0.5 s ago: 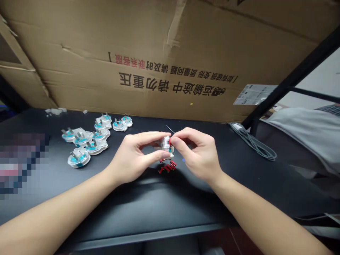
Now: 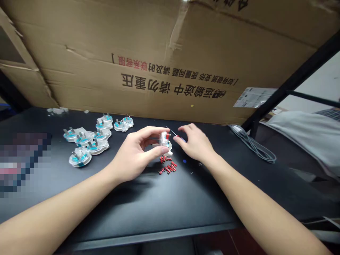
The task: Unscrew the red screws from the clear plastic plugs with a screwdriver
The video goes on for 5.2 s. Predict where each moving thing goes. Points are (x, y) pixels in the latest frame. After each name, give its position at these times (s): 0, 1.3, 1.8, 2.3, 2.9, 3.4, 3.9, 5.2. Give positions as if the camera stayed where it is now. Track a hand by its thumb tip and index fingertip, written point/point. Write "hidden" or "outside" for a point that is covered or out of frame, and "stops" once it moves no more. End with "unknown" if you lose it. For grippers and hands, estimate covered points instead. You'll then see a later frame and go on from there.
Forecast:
clear plug with teal insert: (166, 144) (153, 144) (152, 142) (152, 135) (153, 136) (152, 135) (153, 137) (170, 167)
screwdriver with red and purple handle: (176, 135) (187, 132) (186, 132) (189, 132) (191, 134) (192, 132) (189, 136) (185, 175)
small red clamp with screws: (167, 136) (154, 129) (153, 129) (155, 128) (157, 131) (156, 127) (157, 131) (171, 152)
left hand: (170, 150)/(171, 133) (152, 126)/(160, 125) (155, 131)/(159, 125) (156, 138)/(159, 122) (158, 141)/(161, 126) (157, 141)/(161, 125) (158, 142)/(162, 127) (174, 159)/(181, 153)
right hand: (175, 136)/(178, 132) (188, 132)/(184, 133) (187, 133)/(183, 134) (188, 134)/(187, 132) (191, 134)/(192, 136) (191, 137)/(198, 127) (186, 141)/(187, 138) (177, 154)/(172, 157)

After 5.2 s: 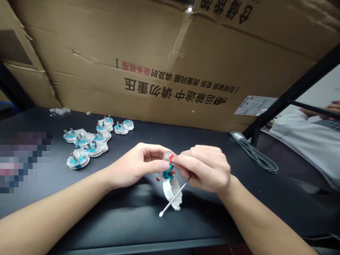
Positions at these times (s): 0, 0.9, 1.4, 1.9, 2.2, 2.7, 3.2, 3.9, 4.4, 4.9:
clear plug with teal insert: (169, 174) (173, 174) (173, 174) (171, 168) (165, 155) (162, 149) (158, 140) (154, 141) (151, 144) (151, 139)
screwdriver with red and purple handle: (185, 184) (188, 184) (188, 183) (188, 182) (188, 151) (190, 144) (188, 144) (188, 143) (188, 141) (192, 145)
small red clamp with screws: (172, 158) (173, 158) (173, 158) (171, 155) (169, 145) (161, 137) (160, 136) (157, 132) (155, 131) (152, 136)
left hand: (174, 165)/(181, 160) (176, 169)/(176, 162) (175, 169)/(177, 161) (175, 170)/(173, 159) (171, 156)/(172, 147) (161, 143)/(165, 134) (162, 144)/(161, 131) (160, 141)/(160, 133) (159, 136)/(159, 132) (157, 150)/(156, 133)
right hand: (177, 161)/(172, 163) (177, 161)/(174, 164) (175, 162)/(174, 163) (176, 157)/(173, 161) (178, 157)/(178, 150) (188, 142)/(189, 153) (186, 142)/(185, 148) (188, 144)/(184, 145) (189, 142)/(186, 143) (190, 146)/(191, 147)

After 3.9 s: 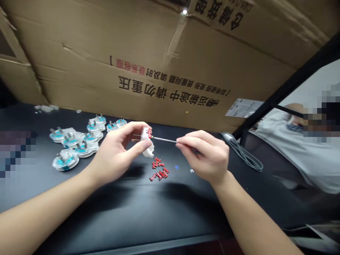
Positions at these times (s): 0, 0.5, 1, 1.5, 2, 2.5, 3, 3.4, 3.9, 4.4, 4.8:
clear plug with teal insert: (147, 141) (147, 145) (144, 139) (141, 141) (143, 145) (143, 145) (143, 147) (143, 144) (132, 143) (142, 125) (142, 125)
screwdriver with red and purple handle: (181, 143) (180, 141) (184, 146) (182, 148) (182, 147) (182, 150) (182, 151) (176, 150) (169, 146) (162, 155) (160, 157)
small red clamp with screws: (150, 132) (148, 132) (145, 136) (143, 139) (143, 142) (146, 144) (146, 145) (146, 143) hidden hidden hidden
left hand: (153, 141)/(153, 133) (152, 137)/(152, 132) (150, 150)/(149, 133) (147, 151)/(147, 136) (148, 153)/(148, 140) (148, 155)/(150, 139) (149, 158)/(150, 141) (148, 150)/(147, 138) (132, 150)/(138, 136) (127, 138)/(133, 132) (131, 126)/(131, 122)
right hand: (181, 144)/(177, 145) (182, 142)/(178, 144) (182, 147)/(184, 148) (177, 151)/(184, 146) (179, 146)/(186, 142) (180, 149)/(186, 144) (177, 155)/(182, 153) (171, 151)/(171, 151) (165, 150)/(163, 154) (159, 159)/(156, 162) (160, 159)/(156, 163)

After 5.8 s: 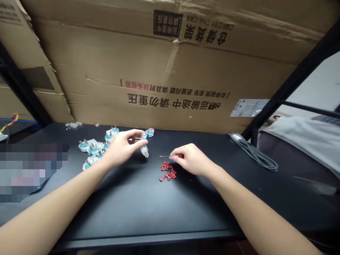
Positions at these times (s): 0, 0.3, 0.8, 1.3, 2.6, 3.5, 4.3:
clear plug with teal insert: (143, 146) (146, 147) (147, 148) (148, 148) (161, 152) (159, 154) (157, 150)
screwdriver with red and purple handle: (175, 157) (168, 163) (166, 163) (165, 164) (178, 148) (178, 150) (178, 144)
small red clamp with screws: hidden hidden hidden hidden (166, 153) (166, 155) (160, 146)
left hand: (149, 141)/(146, 137) (152, 147)/(150, 140) (153, 148)/(150, 142) (153, 148)/(151, 141) (168, 164)/(168, 151) (168, 164)/(169, 152) (164, 155)/(167, 142)
right hand: (171, 156)/(171, 160) (167, 163)/(162, 165) (168, 164)/(160, 165) (168, 165)/(166, 168) (167, 150)/(169, 154) (167, 149)/(169, 159) (178, 143)/(178, 155)

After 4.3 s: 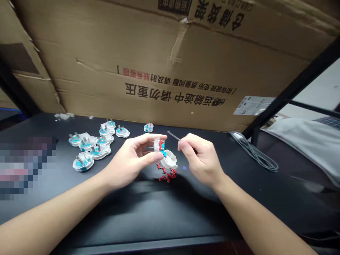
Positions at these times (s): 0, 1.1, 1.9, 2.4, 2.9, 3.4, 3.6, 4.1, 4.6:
clear plug with teal insert: (164, 153) (157, 150) (147, 146) (153, 146) (166, 155) stops
screwdriver with red and purple handle: (182, 142) (189, 141) (184, 145) (183, 144) (184, 145) (183, 146) (184, 146) (183, 146) (180, 146)
small red clamp with screws: (161, 145) (160, 136) hidden hidden (168, 153) stops
left hand: (165, 155)/(169, 140) (160, 148)/(164, 142) (152, 136)/(153, 135) (159, 147)/(159, 138) (169, 166)/(175, 145) (169, 167)/(176, 144) (170, 168)/(174, 145) (169, 165)/(174, 146) (170, 165)/(175, 146)
right hand: (182, 141)/(180, 154) (188, 145)/(184, 145) (182, 152)/(181, 153) (176, 151)/(177, 154) (167, 151)/(170, 155) (167, 152)/(170, 156) (167, 153)/(171, 156) (169, 149)/(170, 155) (170, 145)/(173, 159)

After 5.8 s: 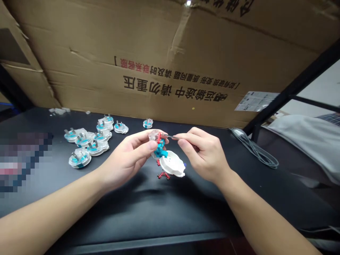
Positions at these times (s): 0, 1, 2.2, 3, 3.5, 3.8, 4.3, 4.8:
clear plug with teal insert: (164, 152) (158, 149) (163, 152) (164, 151) (167, 157) (167, 157) (167, 153) (166, 153)
screwdriver with red and purple handle: (179, 139) (191, 139) (182, 143) (178, 140) (178, 150) (179, 149) (188, 142) (186, 144)
small red clamp with screws: (159, 137) (160, 141) (167, 149) (168, 145) (168, 145) (169, 144) (170, 150) (170, 150)
left hand: (161, 140)/(168, 135) (162, 145)/(164, 138) (170, 162)/(172, 144) (170, 161)/(170, 144) (174, 160)/(180, 148) (174, 161)/(178, 147) (173, 165)/(174, 145) (173, 164)/(174, 144)
right hand: (179, 140)/(172, 140) (191, 140)/(185, 139) (166, 152)/(168, 146) (170, 147)/(167, 146) (171, 146)/(165, 147) (174, 145)/(168, 146) (170, 146)/(167, 150) (171, 145)/(169, 152)

